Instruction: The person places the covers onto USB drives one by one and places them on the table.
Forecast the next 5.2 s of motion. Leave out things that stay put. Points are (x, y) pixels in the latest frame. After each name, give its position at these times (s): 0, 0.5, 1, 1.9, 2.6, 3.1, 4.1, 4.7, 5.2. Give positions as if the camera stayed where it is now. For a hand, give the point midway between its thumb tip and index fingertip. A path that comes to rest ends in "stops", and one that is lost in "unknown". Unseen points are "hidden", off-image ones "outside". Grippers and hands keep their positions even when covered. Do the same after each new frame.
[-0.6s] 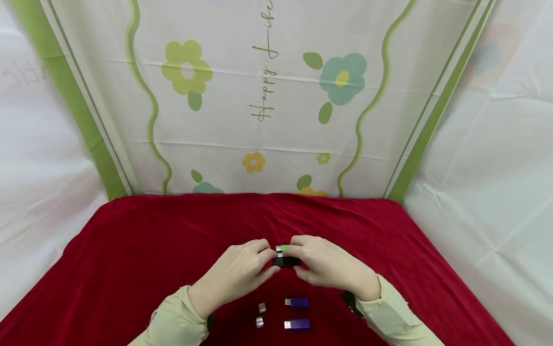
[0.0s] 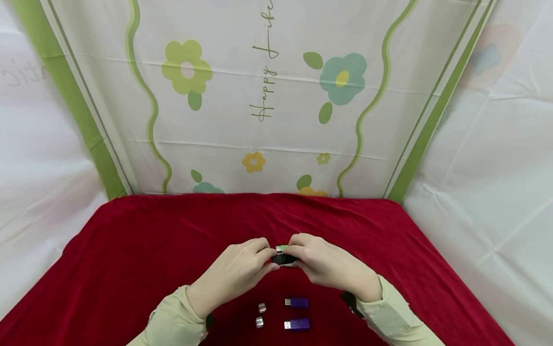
black USB drive: (288, 259) (287, 260) (289, 264) (288, 272) stops
black USB cap: (276, 259) (276, 260) (277, 265) (280, 274) (281, 270) stops
purple USB drive: (296, 302) (296, 302) (296, 302) (296, 302) (296, 302) (296, 302) (295, 299) (298, 289) (306, 282)
left hand: (274, 265) (274, 267) (272, 271) (265, 276) (261, 280) (261, 284) (261, 288) (264, 299) (260, 301)
right hand: (289, 262) (290, 265) (291, 270) (295, 276) (297, 278) (298, 299) (300, 309) (299, 297) (307, 292)

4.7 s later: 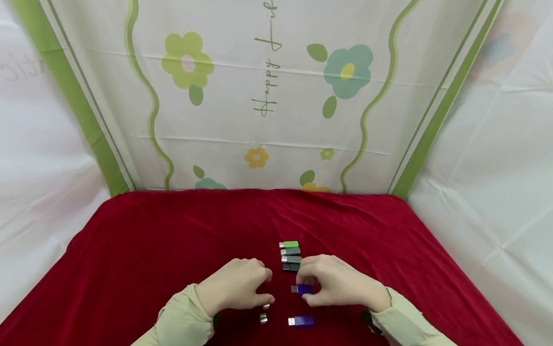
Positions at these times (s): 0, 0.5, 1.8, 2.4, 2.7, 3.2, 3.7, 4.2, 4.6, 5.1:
purple USB drive: (302, 288) (311, 282) (323, 280) (323, 281) (324, 281) (323, 282) (320, 272) (304, 265) (294, 263) (294, 263)
clear USB cap: (266, 306) (266, 306) hidden hidden hidden hidden hidden (274, 265) stops
left hand: (268, 298) (263, 299) (264, 311) (260, 310) (259, 311) (260, 303) (271, 284) (276, 271) (275, 264) (277, 269)
right hand: (303, 296) (312, 291) (324, 290) (324, 291) (324, 291) (323, 292) (319, 280) (305, 273) (294, 271) (292, 270)

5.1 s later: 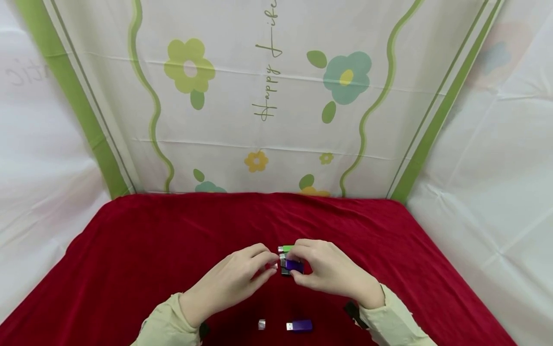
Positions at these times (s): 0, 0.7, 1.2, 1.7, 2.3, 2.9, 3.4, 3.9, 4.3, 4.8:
purple USB drive: (293, 266) (292, 269) (291, 271) (291, 272) (288, 270) (285, 271) (283, 277) (290, 272) (292, 280) (292, 281)
clear USB cap: (275, 265) (278, 268) (278, 271) (279, 271) (277, 269) (277, 269) (275, 276) (283, 272) (286, 280) (285, 281)
left hand: (276, 271) (277, 275) (278, 277) (277, 277) (275, 274) (274, 276) (271, 285) (262, 286) (261, 288) (261, 292)
right hand: (291, 273) (290, 276) (289, 277) (289, 278) (286, 276) (283, 275) (285, 282) (292, 278) (297, 286) (297, 288)

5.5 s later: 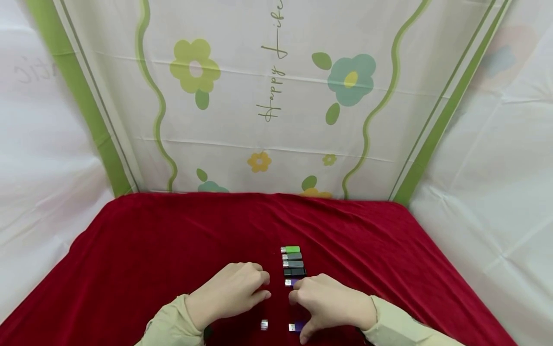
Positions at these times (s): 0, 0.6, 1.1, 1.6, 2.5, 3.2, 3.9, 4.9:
purple USB drive: (299, 327) (299, 326) (301, 309) (309, 275) (309, 261) (309, 261) (312, 259) (304, 259)
left hand: (264, 297) (264, 299) (264, 303) (266, 320) (265, 331) (265, 327) (274, 295) (279, 259)
right hand: (301, 331) (303, 335) (309, 315) (311, 282) (310, 266) (310, 267) (312, 265) (305, 265)

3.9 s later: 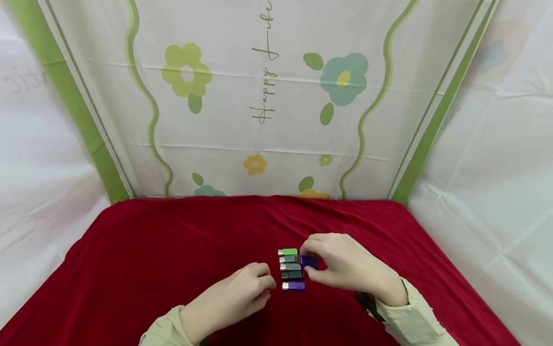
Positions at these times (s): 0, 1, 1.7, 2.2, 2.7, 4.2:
purple USB drive: (307, 261) (298, 261) (295, 263) (294, 265) stops
left hand: (269, 299) (271, 263) (278, 270) (280, 273) stops
right hand: (306, 268) (299, 268) (294, 270) (292, 272) stops

